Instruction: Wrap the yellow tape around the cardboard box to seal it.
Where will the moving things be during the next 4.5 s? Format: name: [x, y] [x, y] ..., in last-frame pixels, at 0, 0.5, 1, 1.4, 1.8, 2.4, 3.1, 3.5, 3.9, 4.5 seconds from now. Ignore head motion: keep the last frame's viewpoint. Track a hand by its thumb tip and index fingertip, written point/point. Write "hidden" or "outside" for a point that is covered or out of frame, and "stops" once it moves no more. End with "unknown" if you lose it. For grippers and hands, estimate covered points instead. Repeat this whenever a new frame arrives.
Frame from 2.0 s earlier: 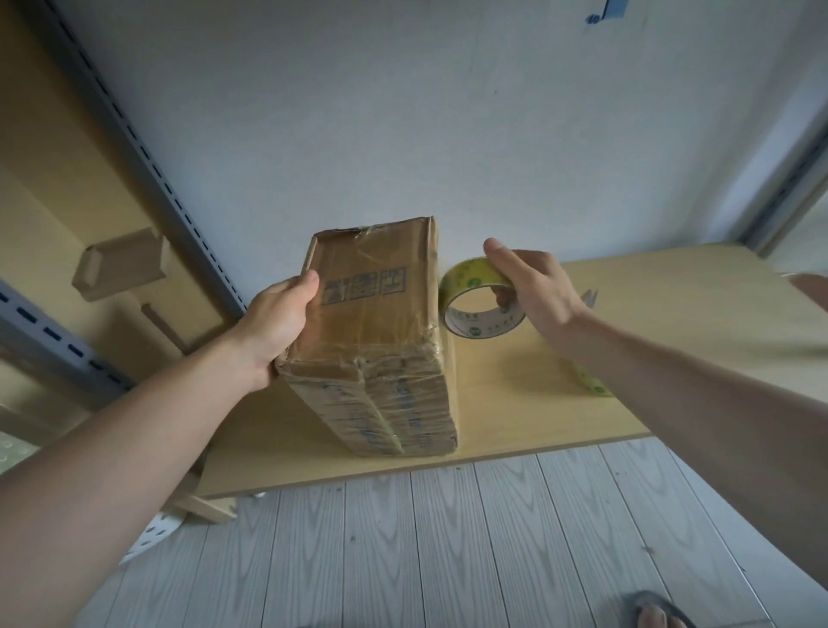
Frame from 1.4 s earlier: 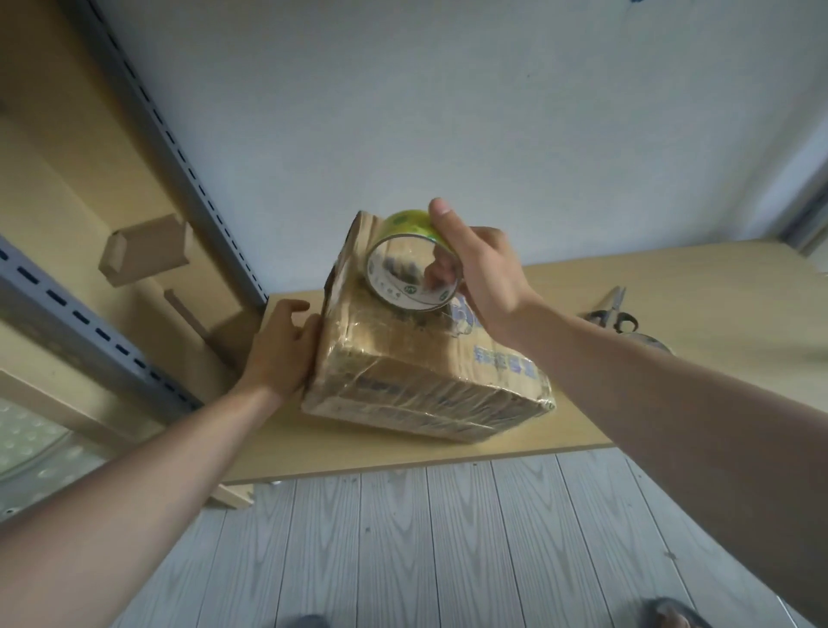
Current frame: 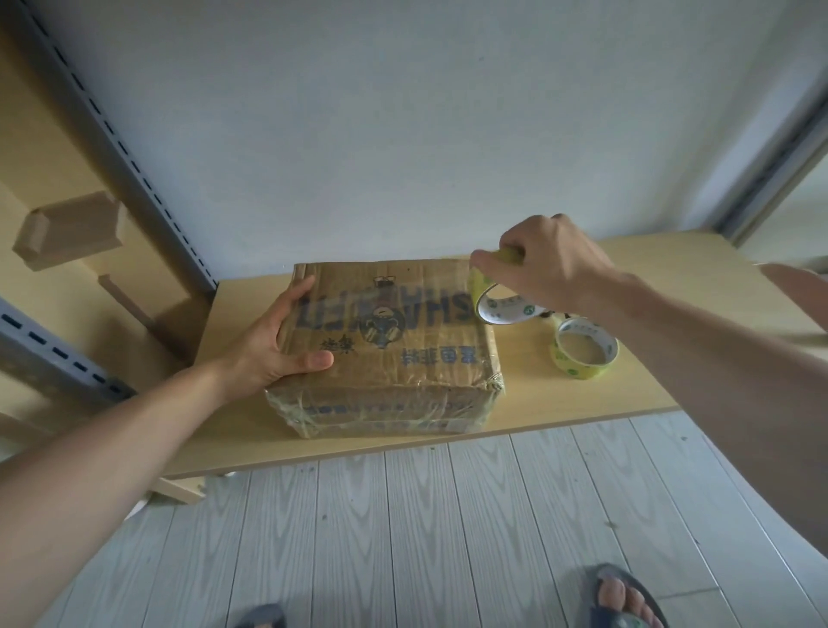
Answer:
brown cardboard box: [386, 347] [385, 348] [384, 347] [433, 311] [444, 326] [456, 321] [444, 313] [428, 312] [360, 323] [373, 360]
yellow tape roll: [510, 287] [530, 315] [523, 333] [522, 204] [402, 204] [418, 201] [576, 260] [528, 291] [387, 246] [328, 292]
left hand: [332, 359]/[320, 281] [332, 353]/[320, 277] [298, 304]/[303, 296] [343, 339]/[341, 373] [374, 227]/[394, 203] [452, 267]/[412, 213] [446, 266]/[395, 193] [414, 245]/[387, 189] [253, 304]/[272, 291] [356, 328]/[330, 267]
right hand: [480, 248]/[533, 270] [511, 280]/[555, 305] [506, 290]/[534, 325] [564, 134]/[542, 193] [428, 131]/[429, 199] [440, 134]/[453, 205] [555, 217]/[594, 245] [521, 238]/[534, 277] [402, 192]/[426, 258] [310, 249]/[356, 295]

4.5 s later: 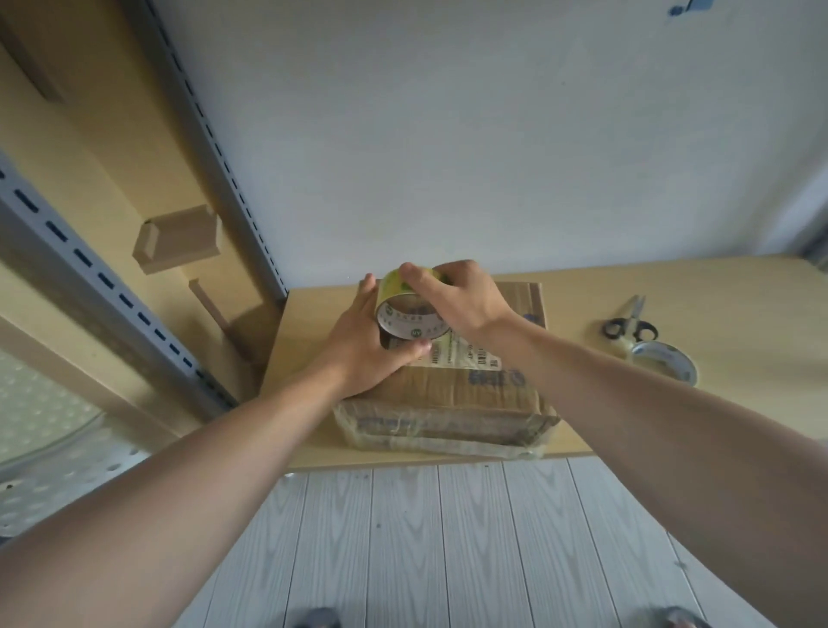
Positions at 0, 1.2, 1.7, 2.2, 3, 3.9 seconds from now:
brown cardboard box: [450, 373] [449, 366] [443, 365] [438, 344] [484, 328] [430, 337]
yellow tape roll: [414, 304] [619, 341] [584, 373] [589, 304] [528, 210] [494, 213]
left hand: [436, 341]/[411, 281] [431, 326]/[395, 277] [409, 314]/[374, 275] [352, 305]/[369, 341] [508, 243]/[479, 207] [434, 267]/[389, 232]
right hand: [401, 264]/[440, 308] [595, 305]/[641, 332] [569, 333]/[602, 371] [618, 245]/[615, 291] [555, 145]/[557, 187] [464, 149]/[506, 180]

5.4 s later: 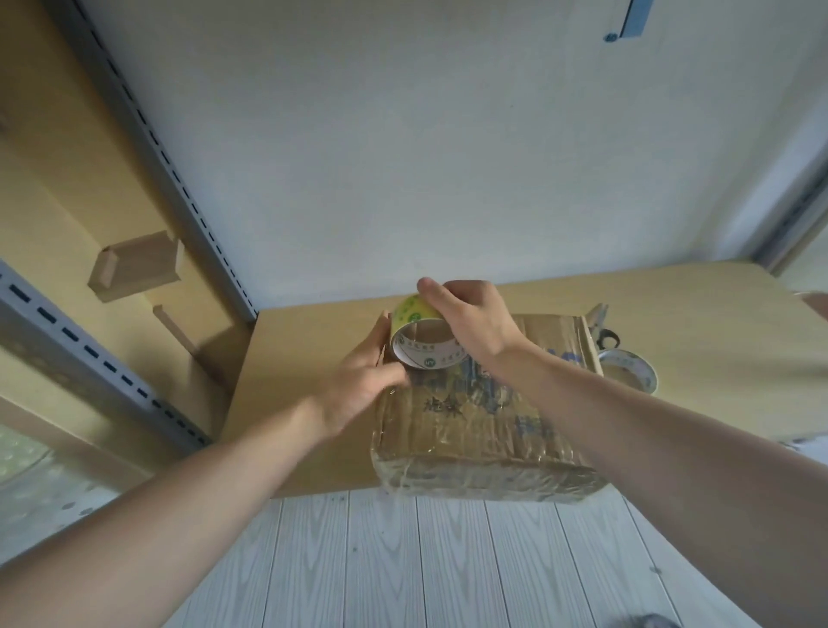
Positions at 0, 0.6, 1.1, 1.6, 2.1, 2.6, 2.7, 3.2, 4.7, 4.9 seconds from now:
brown cardboard box: [485, 408] [490, 407] [490, 405] [468, 397] [443, 370] [440, 371] [439, 374] [439, 368] [461, 412] [459, 412]
yellow tape roll: [430, 333] [555, 316] [648, 363] [628, 370] [435, 241] [412, 242] [463, 225] [551, 253] [409, 327] [453, 322]
left hand: [426, 376]/[408, 318] [458, 374]/[412, 310] [460, 375]/[417, 310] [382, 352]/[391, 361] [374, 294]/[393, 301] [444, 304]/[396, 227] [441, 304]/[397, 230] [439, 298]/[399, 234] [424, 375]/[403, 325] [428, 371]/[398, 320]
right hand: [420, 280]/[455, 318] [524, 255]/[579, 293] [621, 324]/[677, 350] [614, 312]/[644, 349] [441, 174]/[468, 228] [381, 170]/[454, 211] [405, 162]/[477, 202] [543, 203]/[579, 220] [375, 292]/[429, 320] [414, 287]/[477, 309]

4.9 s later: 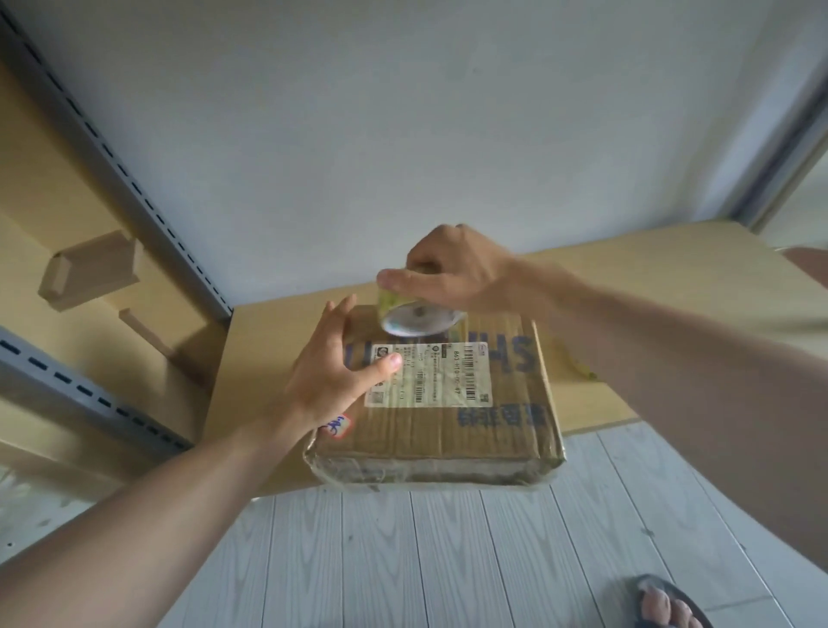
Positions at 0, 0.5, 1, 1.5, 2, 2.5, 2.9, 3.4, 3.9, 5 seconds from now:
brown cardboard box: [437, 395] [433, 395] [432, 395] [412, 388] [403, 358] [349, 359] [298, 369] [309, 370] [314, 369] [414, 394]
yellow tape roll: [420, 303] [567, 297] [611, 339] [566, 352] [488, 234] [350, 208] [280, 228] [400, 234] [432, 300] [340, 323]
left hand: [402, 356]/[369, 305] [407, 357]/[360, 290] [405, 358]/[362, 290] [337, 324]/[344, 338] [289, 336]/[316, 361] [318, 250]/[313, 215] [302, 292]/[297, 247] [312, 289]/[295, 237] [270, 271]/[262, 233] [367, 369]/[350, 312]
right hand: [376, 269]/[445, 287] [523, 267]/[598, 276] [576, 302]/[636, 323] [552, 300]/[579, 340] [517, 155]/[526, 208] [369, 135]/[371, 180] [283, 160]/[321, 197] [359, 172]/[399, 188] [413, 258]/[451, 271] [317, 269]/[361, 306]

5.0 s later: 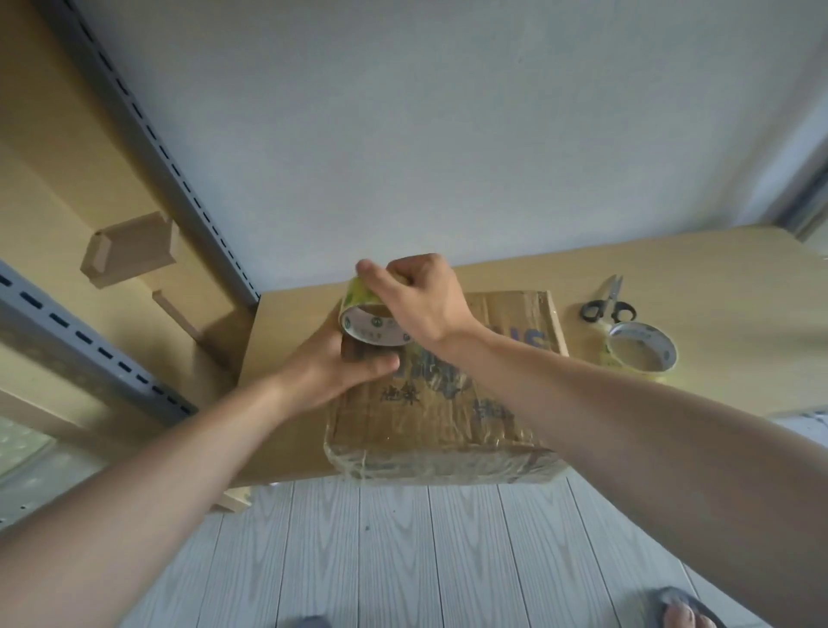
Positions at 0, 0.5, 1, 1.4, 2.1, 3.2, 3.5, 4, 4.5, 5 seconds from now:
brown cardboard box: [446, 388] [455, 389] [457, 387] [455, 385] [430, 380] [386, 341] [390, 342] [395, 339] [378, 343] [493, 415]
yellow tape roll: [378, 312] [442, 301] [597, 298] [655, 310] [582, 351] [424, 198] [498, 210] [538, 299] [514, 290] [451, 293]
left hand: [401, 361]/[384, 302] [401, 359]/[368, 287] [410, 360]/[372, 283] [410, 359]/[375, 283] [345, 334]/[360, 334] [403, 254]/[389, 210] [384, 244]/[377, 193] [386, 231]/[370, 184] [343, 228]/[345, 265] [420, 339]/[437, 328]
right hand: [358, 257]/[400, 297] [402, 269]/[463, 295] [562, 265]/[630, 284] [621, 277]/[679, 293] [566, 306]/[597, 343] [449, 127]/[455, 212] [510, 134]/[545, 186] [525, 252]/[579, 279] [548, 215]/[548, 295] [462, 239]/[492, 298]

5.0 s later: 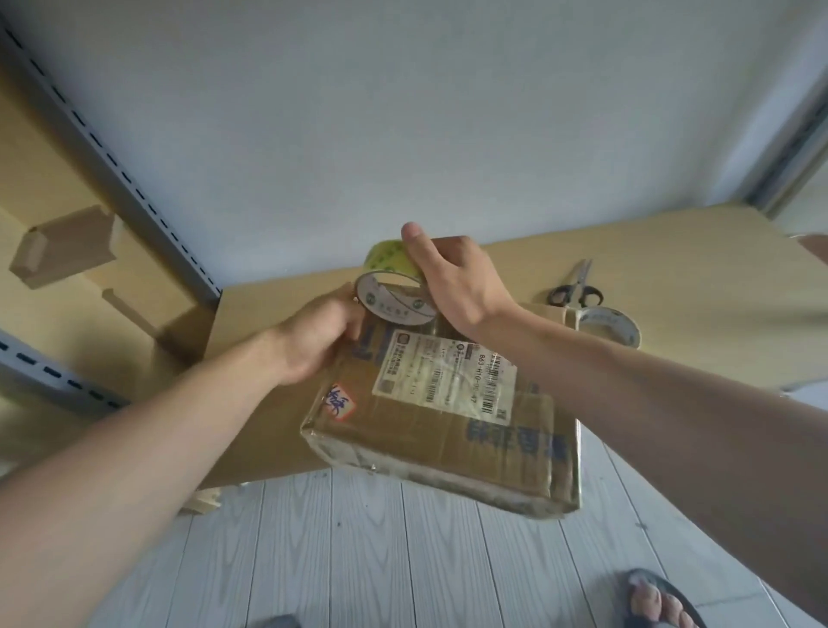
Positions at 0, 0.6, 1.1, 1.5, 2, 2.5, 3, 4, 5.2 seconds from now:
brown cardboard box: [446, 408] [445, 395] [440, 393] [431, 389] [417, 355] [364, 352] [359, 351] [309, 355] [375, 375]
yellow tape roll: [397, 282] [562, 290] [636, 355] [618, 355] [500, 216] [356, 182] [359, 166] [428, 264] [403, 219]
left hand: [370, 332]/[388, 320] [398, 326]/[374, 265] [397, 322]/[379, 263] [371, 292]/[366, 343] [306, 313]/[327, 349] [321, 235]/[316, 188] [322, 242]/[332, 204] [239, 266]/[256, 221] [257, 325]/[301, 346]
right hand: [405, 226]/[442, 287] [515, 224]/[590, 258] [602, 313]/[666, 346] [603, 301]/[644, 354] [525, 134]/[536, 201] [369, 105]/[392, 155] [348, 67]/[379, 116] [395, 212]/[439, 242] [444, 152]/[438, 201]

